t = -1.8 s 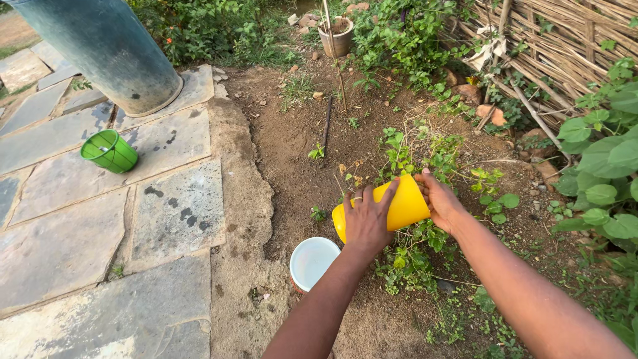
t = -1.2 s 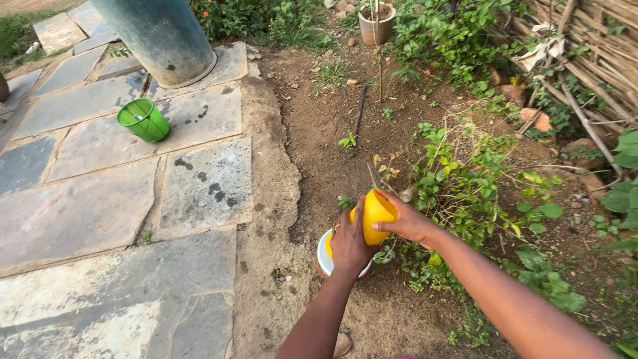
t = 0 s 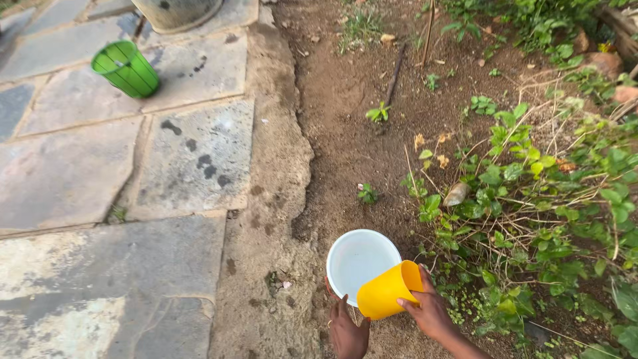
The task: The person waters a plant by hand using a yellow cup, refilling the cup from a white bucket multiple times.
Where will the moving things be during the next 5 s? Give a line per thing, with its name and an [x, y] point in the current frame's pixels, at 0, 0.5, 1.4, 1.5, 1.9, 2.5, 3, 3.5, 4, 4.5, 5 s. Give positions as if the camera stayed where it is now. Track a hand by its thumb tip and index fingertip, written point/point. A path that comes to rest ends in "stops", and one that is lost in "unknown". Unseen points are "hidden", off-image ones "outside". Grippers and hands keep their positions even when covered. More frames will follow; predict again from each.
yellow plastic cup: [390, 290] [377, 291] [385, 313] [391, 312] [398, 316] [399, 310] [400, 309] [398, 312] [399, 309] [402, 305] [455, 310]
white bucket with red handle: [363, 266] [363, 266] [390, 295] [390, 291] [387, 277] [393, 264] [394, 260] [393, 262] [394, 265] [403, 298] hidden
left hand: [369, 323]/[341, 298] [364, 313]/[330, 303] [369, 312]/[368, 281] [371, 304]/[367, 279] [384, 292]/[378, 275] [392, 289]/[388, 278] [394, 293]/[391, 281] [390, 295]/[387, 283] [393, 294]/[390, 283] [367, 326]/[350, 294] outside/[382, 311]
right hand: [399, 301]/[403, 288] [382, 311]/[383, 303] [387, 330]/[391, 324] [391, 322]/[397, 312] [393, 319]/[405, 321] [393, 306]/[405, 298] [395, 313]/[405, 308] [391, 314]/[404, 305] [392, 306]/[394, 298] [409, 328]/[414, 319] [465, 334]/[472, 316]

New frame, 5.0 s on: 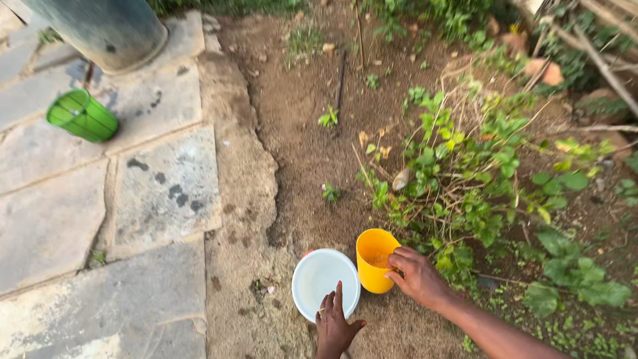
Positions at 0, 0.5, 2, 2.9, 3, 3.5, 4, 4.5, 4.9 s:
yellow plastic cup: [378, 260] [425, 237] [605, 180] outside outside outside outside outside outside
left hand: [364, 325]/[336, 280] [451, 292]/[381, 223] [547, 232]/[597, 128] outside outside outside outside outside outside
right hand: [387, 275]/[390, 261] [449, 253]/[461, 237] [615, 160]/[615, 151] outside outside outside outside outside outside

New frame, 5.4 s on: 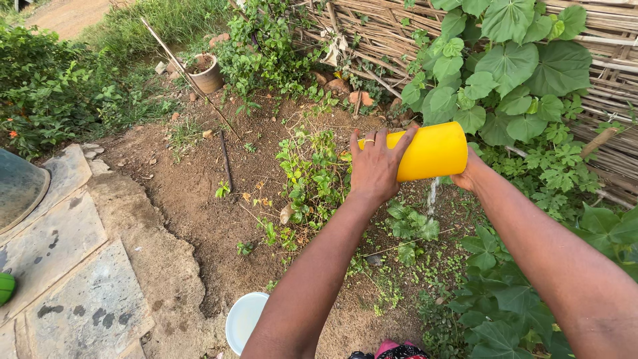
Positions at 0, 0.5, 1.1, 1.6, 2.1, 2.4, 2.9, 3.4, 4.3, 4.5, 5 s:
yellow plastic cup: [419, 153] [419, 153] [421, 151] [422, 150] [422, 149] [423, 147] [423, 146] [418, 144] [419, 132] stops
left hand: [391, 176]/[414, 125] [392, 175]/[416, 124] [393, 170]/[418, 124] [393, 169]/[421, 123] [395, 167]/[421, 120] [395, 165]/[422, 120] [395, 161]/[422, 118] [391, 157]/[417, 116] [390, 144]/[420, 103] stops
right hand: [443, 140]/[432, 140] [441, 136]/[428, 137] [442, 136]/[429, 134] [442, 135]/[429, 133] [442, 133]/[429, 132] [443, 133]/[431, 130] [442, 132]/[431, 130] [439, 130]/[427, 128] [438, 118]/[426, 116] stops

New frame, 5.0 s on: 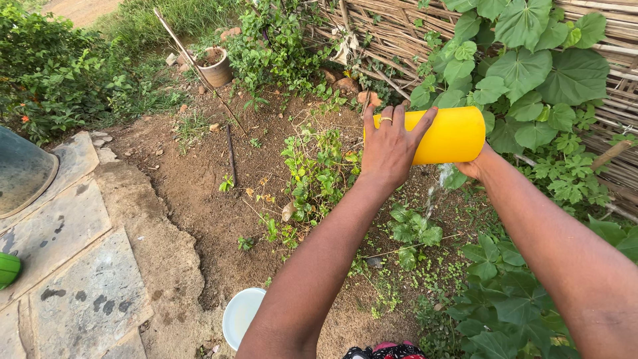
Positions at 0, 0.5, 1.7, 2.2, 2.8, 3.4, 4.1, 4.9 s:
yellow plastic cup: [432, 136] [431, 135] [422, 138] [428, 142] [437, 148] [433, 159] [386, 174] [288, 234]
left hand: [400, 143]/[434, 105] [400, 146]/[434, 104] [391, 146]/[426, 108] [397, 148]/[432, 113] [412, 152]/[446, 119] [413, 161]/[444, 130] [379, 209]/[364, 155] [295, 268]/[262, 230]
right hand: [451, 122]/[438, 119] [451, 122]/[439, 120] [438, 123]/[426, 121] [443, 127]/[430, 124] [455, 134]/[443, 132] [453, 144]/[441, 142] [414, 151]/[411, 146] [292, 235]/[292, 215]

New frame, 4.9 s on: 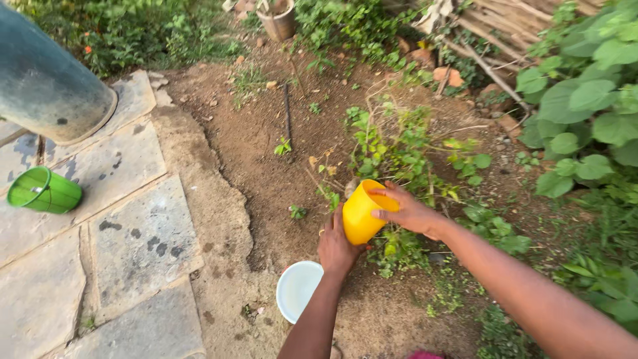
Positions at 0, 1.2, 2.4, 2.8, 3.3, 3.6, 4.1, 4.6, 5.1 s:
yellow plastic cup: [367, 211] [320, 294] [364, 294] [361, 295] [363, 284] [364, 285] [365, 287] [358, 285] [347, 274]
white bucket with red handle: [302, 291] [302, 291] [351, 267] [352, 268] [350, 260] [347, 256] [347, 260] stops
left hand: [368, 248]/[338, 202] [298, 315]/[274, 304] [346, 277]/[334, 276] [347, 281]/[339, 276] [351, 275]/[344, 268] [358, 273]/[353, 267] [348, 275]/[344, 267] [344, 279]/[336, 268] [338, 272]/[333, 265]
right hand: [374, 214]/[372, 192] [329, 310]/[329, 305] [366, 302]/[372, 298] [362, 295]/[373, 298] [360, 280]/[369, 281] [355, 290]/[366, 282] [356, 288]/[368, 284] [350, 284]/[363, 280] [345, 280]/[344, 271]

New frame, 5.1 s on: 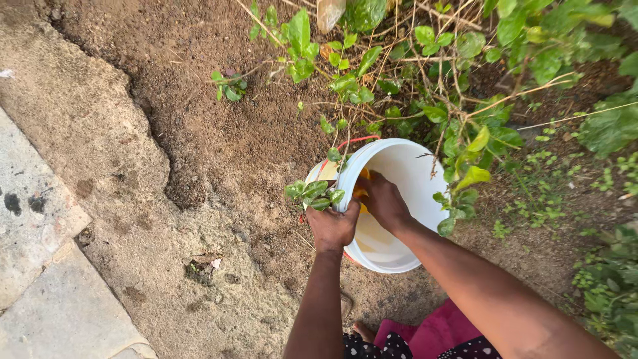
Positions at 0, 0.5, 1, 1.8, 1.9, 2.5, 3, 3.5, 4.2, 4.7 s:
yellow plastic cup: [362, 186] [398, 213] outside hidden hidden hidden hidden hidden hidden hidden
white bucket with red handle: [383, 204] [390, 222] outside stops
left hand: [355, 200]/[340, 185] [348, 228]/[315, 224] [539, 304]/[455, 228] unknown
right hand: [361, 198]/[357, 183] [415, 244]/[423, 224] outside unknown

